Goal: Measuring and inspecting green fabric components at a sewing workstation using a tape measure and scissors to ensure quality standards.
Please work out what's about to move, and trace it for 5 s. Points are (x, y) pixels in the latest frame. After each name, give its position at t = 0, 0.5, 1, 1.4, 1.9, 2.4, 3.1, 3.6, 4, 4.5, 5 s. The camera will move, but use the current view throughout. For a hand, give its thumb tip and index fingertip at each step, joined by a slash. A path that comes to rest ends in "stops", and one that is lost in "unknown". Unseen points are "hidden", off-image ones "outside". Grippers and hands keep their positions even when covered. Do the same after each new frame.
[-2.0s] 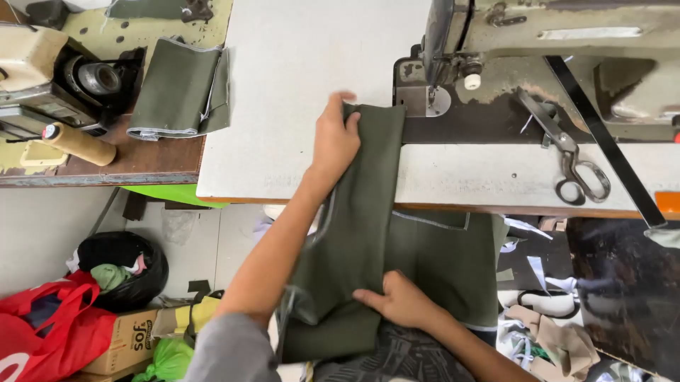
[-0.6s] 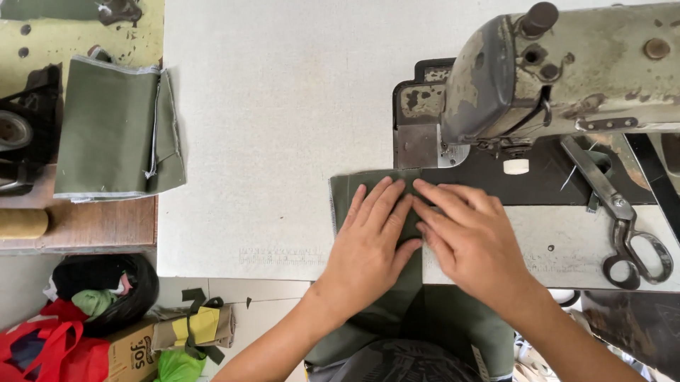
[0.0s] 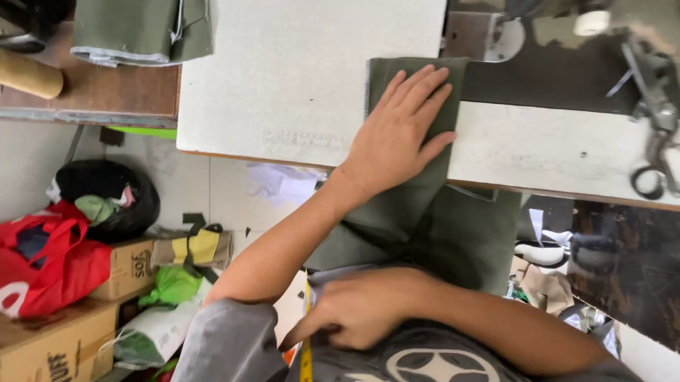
olive green fabric garment piece: (409, 196) (405, 204) (403, 197) (406, 196) (403, 188) (402, 197) (432, 184) (419, 179) (415, 178) (408, 174) (420, 176)
yellow and white tape measure: (307, 340) (512, 293) (536, 305) (512, 164) (458, 144) (440, 146) (454, 172) (445, 156) (438, 157) (435, 154) (450, 164)
red tailor's chalk: outside outside outside outside outside outside outside (638, 114) (490, 110) (456, 108) (549, 81)
left hand: (454, 133)/(449, 87) (449, 137)/(444, 91) (438, 114)/(445, 92) (440, 109)/(445, 86) (448, 105)/(444, 59) (453, 116)/(452, 72) (465, 123)/(471, 91) (460, 114)/(466, 80) (452, 126)/(460, 79) (448, 129)/(455, 76) (467, 137)/(481, 70)
right hand: (336, 333)/(284, 352) (524, 280)/(509, 294) (525, 273)/(500, 239) (509, 141)/(518, 63) (469, 197)/(457, 144) (451, 210)/(438, 166) outside unknown

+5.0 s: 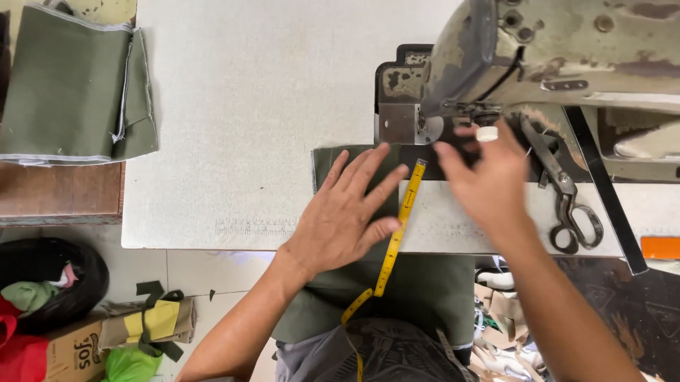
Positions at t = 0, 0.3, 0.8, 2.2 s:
olive green fabric garment piece: (367, 271) (363, 268) (375, 269) (381, 248)
yellow and white tape measure: (392, 253) (392, 253) (431, 272) (415, 286)
red tailor's chalk: (466, 171) (510, 156) (510, 156) hidden
left hand: (402, 232)/(407, 170) (396, 212)/(394, 169) (404, 209)/(406, 168) (427, 188)/(420, 144)
right hand: (443, 146)/(455, 140) (428, 141)/(431, 134) (434, 191)/(438, 195) (462, 118)/(457, 117)

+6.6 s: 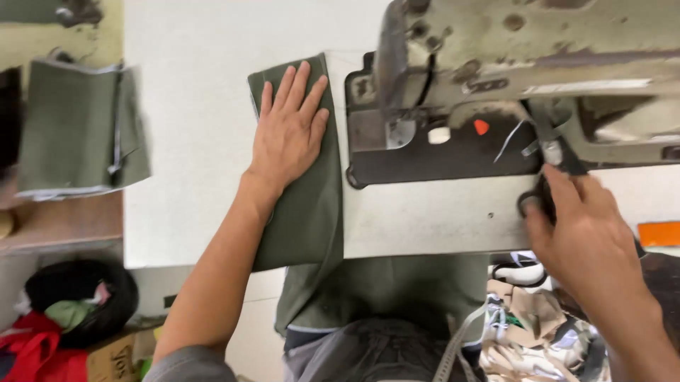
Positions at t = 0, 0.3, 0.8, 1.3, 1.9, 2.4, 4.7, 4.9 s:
olive green fabric garment piece: (313, 223) (294, 249) (296, 274) (247, 286) (245, 289) (273, 294) (381, 351) (393, 343)
large metal scissors: (552, 157) (548, 186) (337, 247) (399, 230) (405, 225) (540, 158) (554, 168) (554, 168)
left hand: (324, 114)/(324, 81) (294, 152)/(277, 117) (301, 184)/(279, 149) (280, 251)/(291, 213) (272, 254)/(288, 222) (242, 198)/(224, 195) outside (361, 303)/(358, 277)
right hand: (534, 207)/(555, 165) (566, 223)/(559, 192) (352, 273)/(349, 233) (437, 255)/(412, 228) (462, 252)/(418, 223) (541, 209)/(551, 168) (557, 366)/(551, 353) (508, 301)/(507, 290)

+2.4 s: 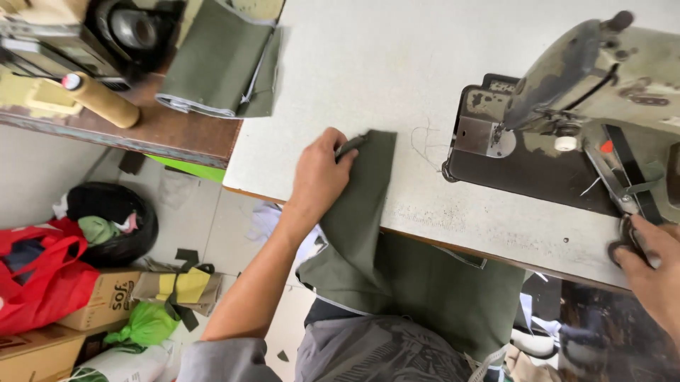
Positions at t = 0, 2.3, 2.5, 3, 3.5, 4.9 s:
olive green fabric garment piece: (361, 244) (417, 342) (435, 335) (472, 346) (282, 257) (288, 227)
large metal scissors: (627, 204) (645, 216) stops
left hand: (357, 156)/(345, 149) (309, 348)/(304, 363) (417, 288)/(416, 266) (405, 335)/(401, 280) (129, 183)/(91, 139) (183, 181)/(168, 174)
right hand: (615, 250)/(634, 215) outside (540, 343)/(536, 335) (591, 349)/(582, 341) (354, 278)/(384, 268) (332, 143)/(331, 150)

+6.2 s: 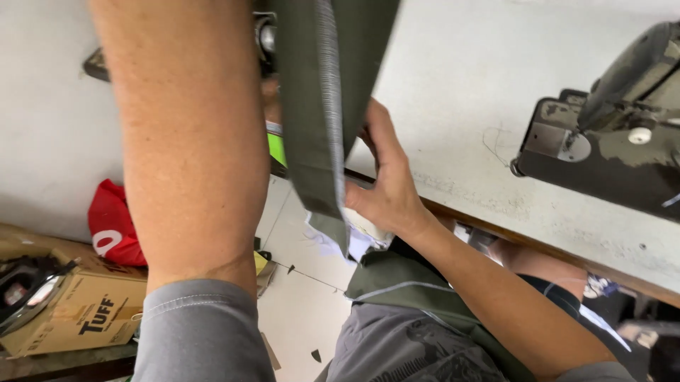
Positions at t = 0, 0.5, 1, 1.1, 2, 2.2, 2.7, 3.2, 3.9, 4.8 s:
olive green fabric garment piece: (324, 138) (340, 130) (462, 238) (470, 241) (500, 218) (489, 234) (507, 234) (498, 238) (504, 245) (593, 186)
right hand: (310, 182)/(345, 90) (375, 152)/(384, 171) (488, 297)/(489, 285) (514, 272)/(515, 265) (625, 129)/(610, 131) (616, 154)/(603, 150) (629, 137)/(630, 135) (613, 134)/(619, 112) (621, 157)/(625, 140) outside

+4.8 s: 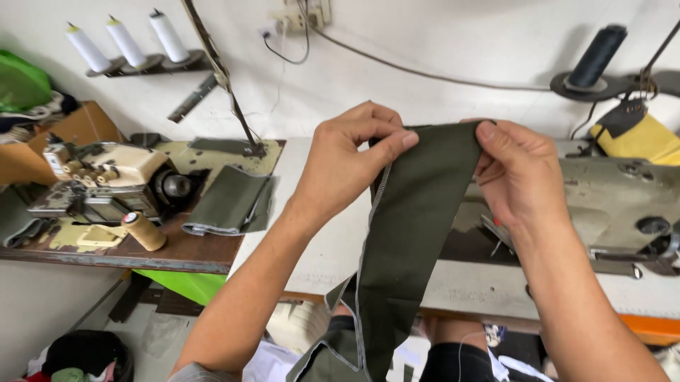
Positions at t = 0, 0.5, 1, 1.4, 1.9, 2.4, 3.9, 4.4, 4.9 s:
olive green fabric garment piece: (404, 260) (357, 233) (299, 247) (349, 313) (355, 292) (362, 270) (383, 318) stops
left hand: (413, 137)/(409, 148) (343, 76)/(347, 54) (271, 75)/(276, 72) (331, 213)/(333, 213) (350, 234)/(352, 232) (348, 243)/(346, 228) (425, 264)/(417, 234) (425, 264)/(417, 235) (424, 267)/(414, 240)
right hand: (482, 129)/(469, 126) (416, 62)/(407, 71) (321, 280)/(315, 281) outside (364, 270)/(377, 236) (375, 272)/(383, 244) outside (550, 352)/(553, 345) outside/(521, 370)

